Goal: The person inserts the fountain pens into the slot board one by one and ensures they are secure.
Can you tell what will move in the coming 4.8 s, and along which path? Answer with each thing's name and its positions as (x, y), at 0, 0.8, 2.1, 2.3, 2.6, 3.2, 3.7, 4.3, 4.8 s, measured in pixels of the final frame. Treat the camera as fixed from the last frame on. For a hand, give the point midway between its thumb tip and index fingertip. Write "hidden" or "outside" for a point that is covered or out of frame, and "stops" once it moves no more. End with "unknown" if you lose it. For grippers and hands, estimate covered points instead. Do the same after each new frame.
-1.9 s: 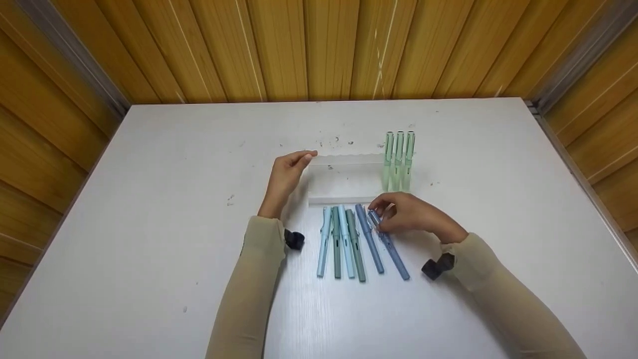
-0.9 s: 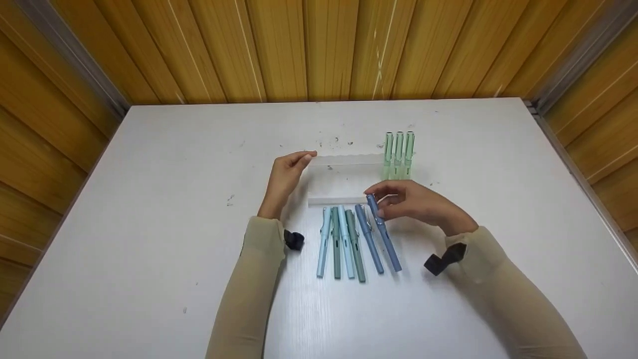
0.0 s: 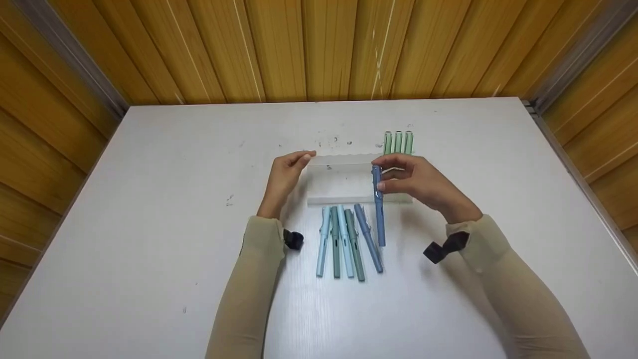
dark blue fountain pen: (379, 204) (383, 167) (379, 165) stops
right hand: (380, 181) (394, 145) (387, 148) (386, 149) (385, 150) (382, 149) stops

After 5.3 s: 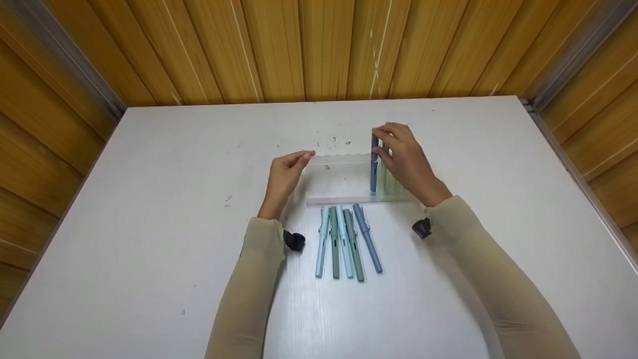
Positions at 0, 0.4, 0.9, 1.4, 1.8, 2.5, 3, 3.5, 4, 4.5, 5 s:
right hand: (378, 143) (381, 147) (372, 178) (369, 202) (368, 211) (365, 215) (359, 217) (357, 220) (359, 222) (359, 219) (358, 212)

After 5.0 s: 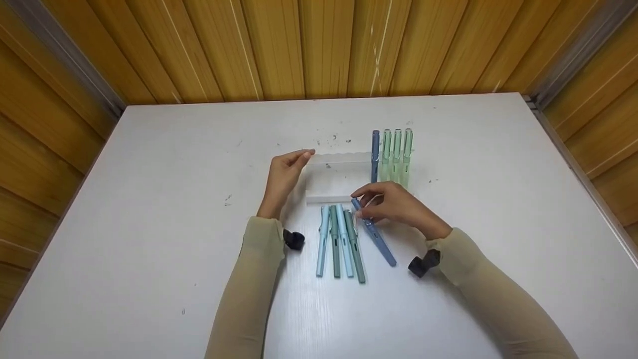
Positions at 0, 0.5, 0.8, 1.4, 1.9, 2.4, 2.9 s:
dark blue fountain pen: (374, 232) (376, 221) (375, 213) (372, 189) (370, 174) (368, 165) (367, 162)
right hand: (359, 211) (362, 200) (364, 191) (371, 166) (373, 151) (373, 144) (375, 142)

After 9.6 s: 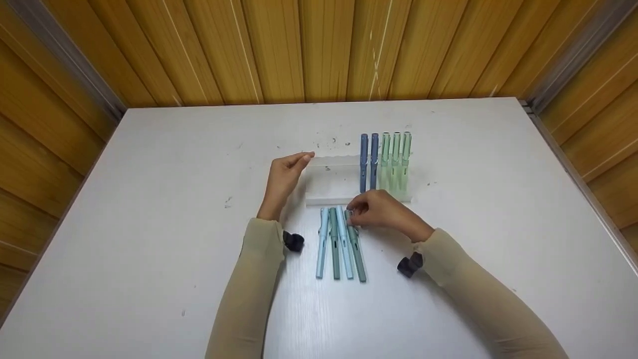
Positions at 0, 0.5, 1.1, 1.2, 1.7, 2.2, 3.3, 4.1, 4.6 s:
dark green fountain pen: (356, 246) (358, 248) (365, 248) (366, 247) (367, 247) (368, 241) (363, 204) (358, 173) (359, 163)
right hand: (353, 222) (352, 224) (349, 225) (349, 226) (351, 224) (352, 218) (357, 179) (364, 150) (367, 142)

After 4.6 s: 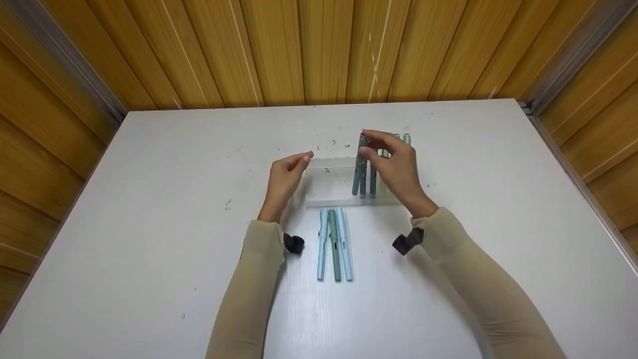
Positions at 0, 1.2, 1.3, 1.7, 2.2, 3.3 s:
right hand: (367, 144) (361, 149) (360, 149) (355, 149) (351, 148) (356, 142)

